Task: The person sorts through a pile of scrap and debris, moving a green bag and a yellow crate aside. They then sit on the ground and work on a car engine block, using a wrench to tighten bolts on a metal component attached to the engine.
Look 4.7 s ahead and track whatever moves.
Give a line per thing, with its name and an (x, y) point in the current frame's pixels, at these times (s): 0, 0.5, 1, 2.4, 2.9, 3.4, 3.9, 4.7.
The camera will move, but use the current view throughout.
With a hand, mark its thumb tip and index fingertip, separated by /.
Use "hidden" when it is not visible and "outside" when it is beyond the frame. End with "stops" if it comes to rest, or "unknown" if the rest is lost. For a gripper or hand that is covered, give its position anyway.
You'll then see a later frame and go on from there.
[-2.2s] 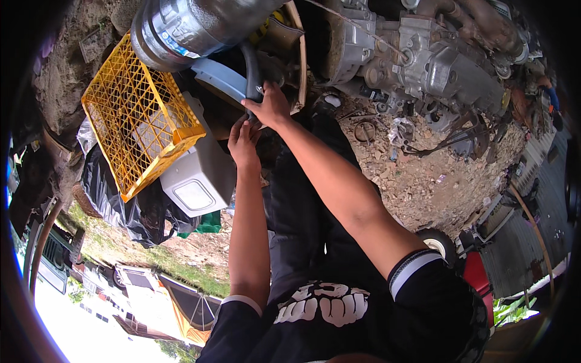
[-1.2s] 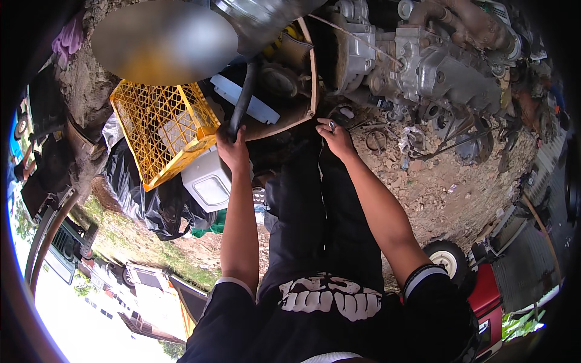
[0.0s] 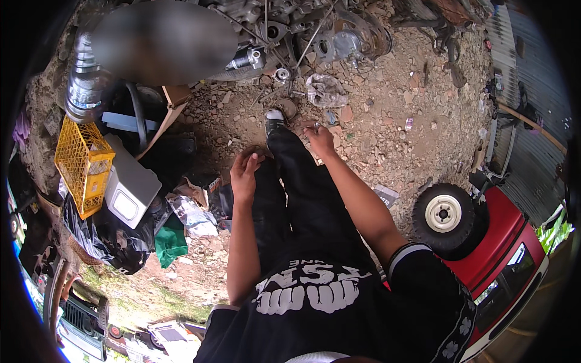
small steel wrench: (316, 128) (298, 159) (295, 162) (218, 225) (260, 198) (283, 141) (280, 73) (252, 42)
left hand: (253, 154)/(253, 148) (245, 228)/(243, 222) (263, 238)/(262, 231) (195, 270)/(194, 262) (195, 251)/(196, 243) (194, 187)/(193, 179) (202, 60)/(195, 44) outside
right hand: (306, 130)/(303, 126) (288, 167)/(284, 162) (288, 172)/(284, 166) (213, 236)/(208, 227) (247, 205)/(244, 195) (275, 125)/(272, 122) (276, 74)/(278, 68) (246, 42)/(253, 42)

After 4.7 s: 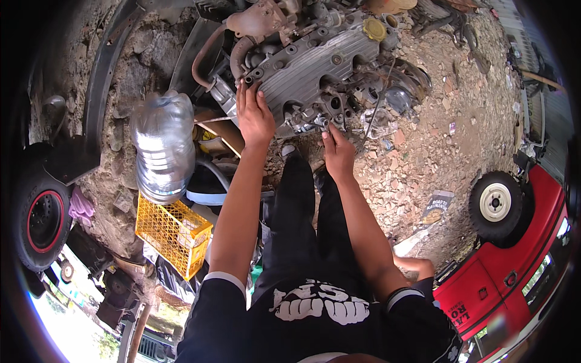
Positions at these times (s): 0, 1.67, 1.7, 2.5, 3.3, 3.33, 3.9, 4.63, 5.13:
small steel wrench: (327, 130) (360, 159) (360, 155) (408, 125) (454, 57) (455, 57) (434, 34) (394, 22) (365, 16)
left hand: (259, 92)/(256, 83) (248, 82)/(243, 84) (248, 82)/(243, 85) (260, 94)/(240, 91) (436, 120)/(429, 118) (437, 116)/(429, 113) (438, 100)/(426, 108) (415, 75)/(410, 83) (418, 83)/(415, 92)
right hand: (323, 133)/(326, 126) (358, 165)/(360, 153) (359, 162)/(361, 150) (409, 136)/(408, 120) (456, 64)/(449, 54) (457, 62)/(450, 52) (440, 37)/(432, 34) (371, 20)/(363, 18) (370, 21)/(361, 16)

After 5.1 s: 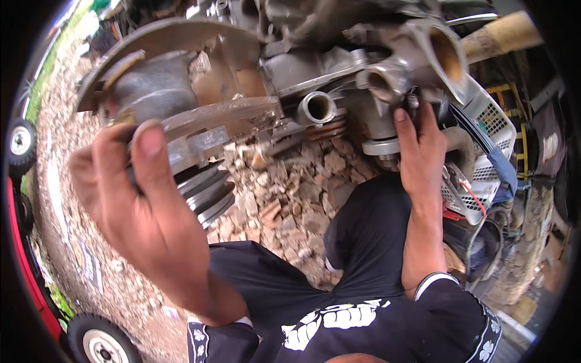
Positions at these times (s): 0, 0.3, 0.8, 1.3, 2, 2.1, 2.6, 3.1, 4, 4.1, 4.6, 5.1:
small steel wrench: (413, 104) (405, 108) (395, 99) (398, 100) (402, 97) (404, 98) (420, 120) (424, 49) (401, 81) (399, 79) (408, 93) (304, 187)
left hand: (145, 126)/(139, 136) (172, 104)/(152, 128) (159, 168)/(123, 123) (168, 199)/(157, 176) (161, 212)/(200, 167) (159, 216)/(192, 169) (205, 233)/(268, 198) (427, 99)/(425, 18) (388, 103)/(339, 48) (394, 92)/(331, 46) (391, 100)/(335, 46) (301, 213)/(291, 186)
right hand: (401, 112)/(408, 103) (396, 111)/(407, 97) (388, 108)/(400, 93) (393, 104)/(397, 89) (394, 102)/(402, 87) (394, 104)/(402, 88) (402, 126)/(414, 107) (442, 69)/(436, 45) (405, 93)/(410, 77) (406, 88)/(412, 75) (410, 99)/(414, 93) (304, 197)/(304, 185)

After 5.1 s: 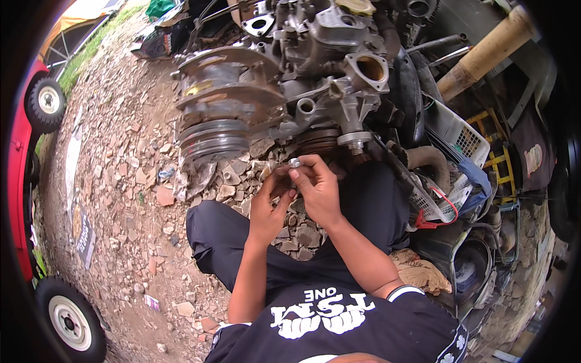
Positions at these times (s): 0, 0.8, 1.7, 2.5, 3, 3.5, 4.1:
small steel wrench: (294, 167) (175, 206) (215, 255) stops
left hand: (290, 191)/(286, 171) (187, 216)/(181, 205) (235, 295)/(228, 291) (280, 327)/(275, 330) (316, 307)/(303, 311) (312, 328)/(303, 333) (179, 296)/(178, 293)
right hand: (293, 169)/(294, 164) (201, 108)/(194, 91) (181, 160)/(180, 143) (217, 354)/(210, 349) (220, 326)/(215, 321) (205, 306)/(202, 299) (159, 291)/(149, 285)

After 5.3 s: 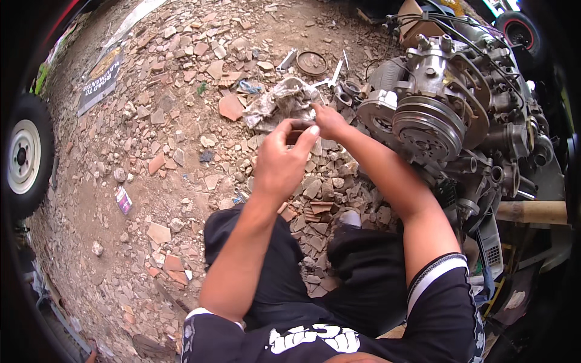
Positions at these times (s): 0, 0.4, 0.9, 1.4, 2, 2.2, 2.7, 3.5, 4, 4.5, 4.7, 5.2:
dirty white rag: (281, 103) (278, 105) (258, 148) stops
shiny steel combination wrench: (288, 60) (288, 60) (288, 60) (288, 60) (288, 60) (288, 61) (293, 66) (289, 77) (294, 115) (327, 132) (378, 173) (539, 229)
left hand: (312, 132)/(311, 133) (265, 177)/(254, 162) (276, 133)/(269, 118) (276, 153)/(269, 136) (270, 155)/(272, 138) (269, 155)/(271, 138) (269, 155)/(272, 137) (268, 154)/(272, 136) (265, 149)/(270, 132) (279, 141)/(264, 114) (322, 172)/(319, 159) (497, 234)/(497, 221)
right hand: (307, 124)/(314, 105) (306, 108)/(320, 93) (277, 148)/(274, 143) (312, 96)/(311, 83) (280, 73)/(276, 66) (278, 74)/(277, 71) (283, 74)/(285, 77) (286, 85)/(293, 84) (304, 124)/(301, 122) (334, 136)/(330, 132) (380, 157)/(368, 149) (537, 220)/(526, 214)

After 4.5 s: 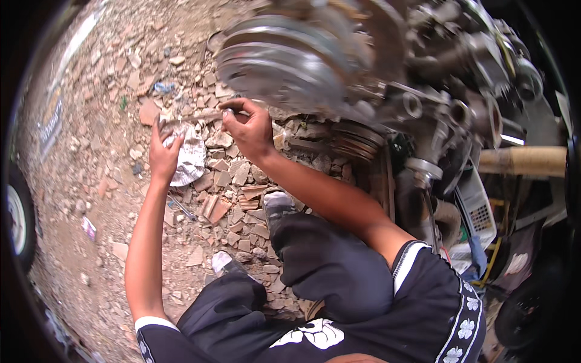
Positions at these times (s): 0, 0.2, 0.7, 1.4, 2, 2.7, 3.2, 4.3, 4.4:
shiny steel combination wrench: (200, 116) (227, 153) (538, 199) (501, 153) (480, 127) (495, 129) (479, 116) (481, 115) (500, 115)
left hand: (186, 135)/(166, 113) (199, 163)/(196, 149) (471, 215)/(469, 193) (454, 130)/(466, 111) (445, 118)/(461, 76) (436, 106)/(427, 79) (480, 117)/(478, 90) (481, 116)/(474, 87) (480, 116)/(474, 87)
right hand: (227, 116)/(224, 111) (248, 129)/(238, 122) (539, 191)/(519, 183) (490, 147)/(485, 138) (473, 126)/(473, 116) (483, 130)/(483, 117) (466, 118)/(468, 108) (475, 112)/(476, 104) (494, 121)/(491, 112)

